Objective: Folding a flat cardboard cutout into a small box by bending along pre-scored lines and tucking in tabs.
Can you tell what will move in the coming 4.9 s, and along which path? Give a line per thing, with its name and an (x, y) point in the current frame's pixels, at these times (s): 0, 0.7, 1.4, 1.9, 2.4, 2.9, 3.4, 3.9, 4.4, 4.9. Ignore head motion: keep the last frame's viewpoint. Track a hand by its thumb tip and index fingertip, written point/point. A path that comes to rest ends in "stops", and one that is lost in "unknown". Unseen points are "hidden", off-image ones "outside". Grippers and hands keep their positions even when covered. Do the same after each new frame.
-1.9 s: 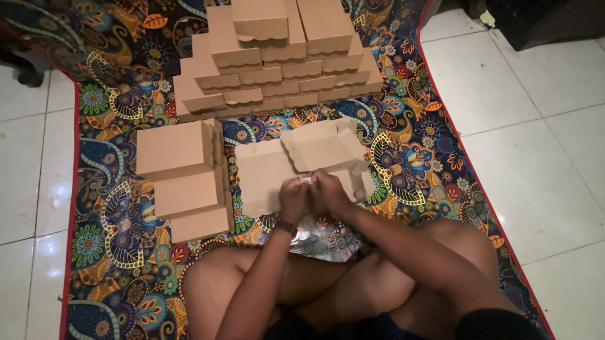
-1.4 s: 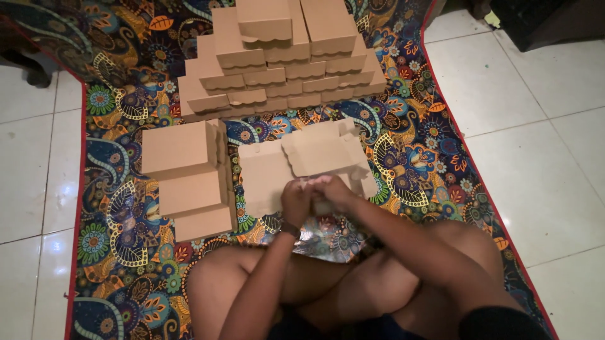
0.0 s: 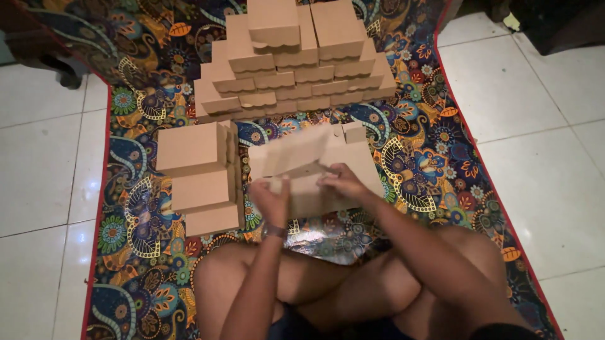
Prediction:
small brown cardboard box with scalloped lid: (299, 174) (294, 184) (300, 187) (300, 190) (302, 187) (313, 168) (311, 177) (326, 182) (324, 181) (328, 170)
left hand: (288, 180)/(270, 184) (294, 177)/(294, 171) (313, 192)/(313, 183) (319, 189)/(316, 182) (328, 201)/(328, 197) (276, 171)/(256, 164) (272, 168)/(264, 161) (310, 172)/(313, 167) (301, 167)/(303, 165) (305, 167)/(305, 167)
right hand: (319, 181)/(328, 170) (310, 190)/(317, 193) (322, 188)/(324, 189) (320, 188)/(321, 187) (319, 191)/(324, 191) (340, 168)/(345, 169) (331, 172)/(343, 158) (324, 153)/(324, 162) (325, 159)/(326, 166) (314, 169)/(314, 170)

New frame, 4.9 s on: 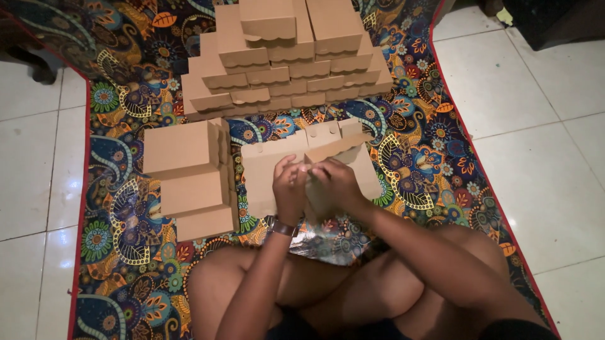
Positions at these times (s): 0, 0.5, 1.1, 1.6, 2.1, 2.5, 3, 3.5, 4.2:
small brown cardboard box with scalloped lid: (329, 170) (330, 168) (334, 171) (311, 173) (301, 174) (303, 175) (292, 173) (288, 168) (290, 166)
left hand: (305, 167)/(305, 166) (309, 169)/(307, 166) (315, 171)/(306, 160) (276, 161)/(273, 150) (307, 164)/(306, 175) (302, 171)/(297, 172) (309, 173)/(306, 164) (313, 172)/(300, 161) (325, 173)/(313, 161)
right hand: (314, 169)/(315, 170) (315, 171)/(314, 169) (316, 170)/(319, 171) (342, 152)/(351, 142) (318, 164)/(319, 163) (318, 161)/(319, 162) (314, 166)/(314, 167) (314, 169)/(314, 164) (307, 173)/(315, 171)

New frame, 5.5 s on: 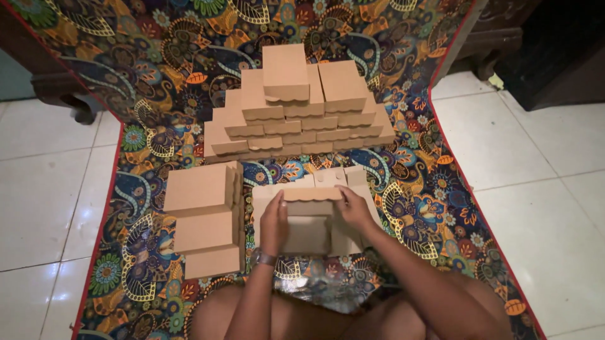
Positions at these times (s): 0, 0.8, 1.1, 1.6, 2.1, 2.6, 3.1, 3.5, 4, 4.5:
small brown cardboard box with scalloped lid: (310, 217) (310, 220) (309, 227) (305, 226) (304, 229) (303, 229) (301, 223) (302, 217) (302, 217) (312, 214)
left hand: (284, 204)/(281, 190) (285, 217)/(282, 199) (284, 227)/(284, 214) (278, 238)/(283, 228) (281, 244)/(272, 227) (282, 250)/(274, 234) (281, 231)/(273, 220) (277, 225)/(270, 217) (283, 222)/(272, 218) (294, 221)/(281, 209)
right hand: (336, 201)/(335, 185) (336, 206)/(329, 187) (338, 220)/(326, 205) (335, 235)/(328, 229) (329, 236)/(320, 232) (321, 246)/(320, 232) (316, 240)/(314, 223) (316, 239)/(309, 227) (318, 221)/(328, 213) (336, 209)/(339, 197)

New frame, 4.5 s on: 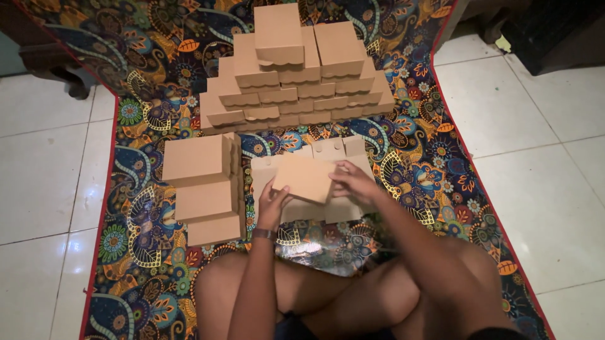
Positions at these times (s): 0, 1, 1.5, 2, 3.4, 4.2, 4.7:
small brown cardboard box with scalloped lid: (304, 178) (332, 14) (327, 18) (325, 39) stops
flat brown cardboard box cutout: (334, 170) (334, 170) (334, 170) (334, 170) (354, 158) (317, 183) (313, 183)
left hand: (288, 186)/(275, 176) (298, 175)/(294, 168) (299, 176)/(295, 170) (298, 178)/(293, 172) (305, 197)/(306, 193) (284, 209)/(282, 201) (304, 216)/(307, 212)
right hand: (329, 174)/(332, 162) (353, 28)/(360, 35) (349, 30)/(354, 36) (328, 172)/(325, 173) (336, 165)/(337, 164) (354, 204)/(359, 199) (331, 210)/(330, 211)

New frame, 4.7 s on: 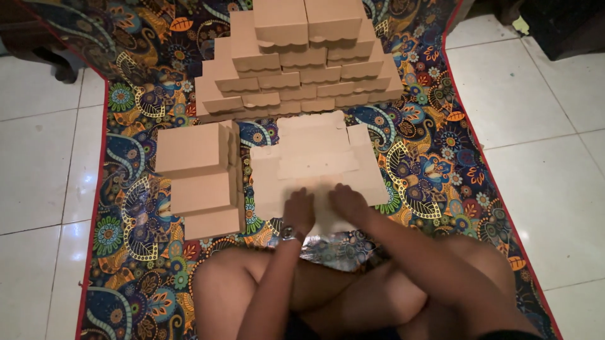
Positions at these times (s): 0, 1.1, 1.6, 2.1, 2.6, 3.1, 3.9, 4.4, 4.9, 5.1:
flat brown cardboard box cutout: (318, 172) (315, 178) (319, 176) (318, 175) (317, 175) (320, 191) (323, 187) (327, 202) (330, 212) (332, 212)
left hand: (308, 206)/(310, 201) (308, 232)/(301, 223) (298, 220)/(290, 216) (307, 220)/(310, 206) (313, 224)/(308, 197) (309, 211)/(301, 197) (331, 203)/(312, 193) (307, 192)/(311, 202) (302, 190)/(298, 185) (308, 190)/(312, 186)
right hand: (336, 200)/(335, 201) (326, 214)/(320, 193) (357, 213)/(363, 208) (341, 204)/(339, 197) (344, 206)/(333, 192) (343, 193)/(338, 189) (344, 192)/(340, 186) (357, 193)/(349, 195) (348, 187)/(347, 182) (340, 186)/(338, 182)

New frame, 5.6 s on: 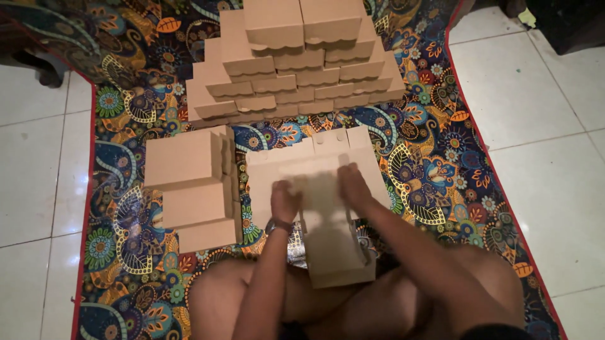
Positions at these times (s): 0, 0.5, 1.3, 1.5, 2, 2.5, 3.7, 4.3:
flat brown cardboard box cutout: (326, 219) (325, 221) (321, 189) (323, 192) (323, 197) (330, 198) stops
left hand: (300, 192)/(293, 185) (298, 195)/(290, 165) (281, 178)/(260, 158) (314, 210)/(311, 200) (311, 253)/(309, 238) (313, 259)/(314, 241) (304, 245)/(297, 238) (306, 238)/(295, 228)
right hand: (342, 168)/(341, 172) (337, 192)/(334, 189) (367, 149)/(367, 144) (344, 192)/(339, 182) (351, 224)/(353, 219) (345, 232)/(345, 228) (345, 243)/(347, 236) (363, 264)/(363, 230)

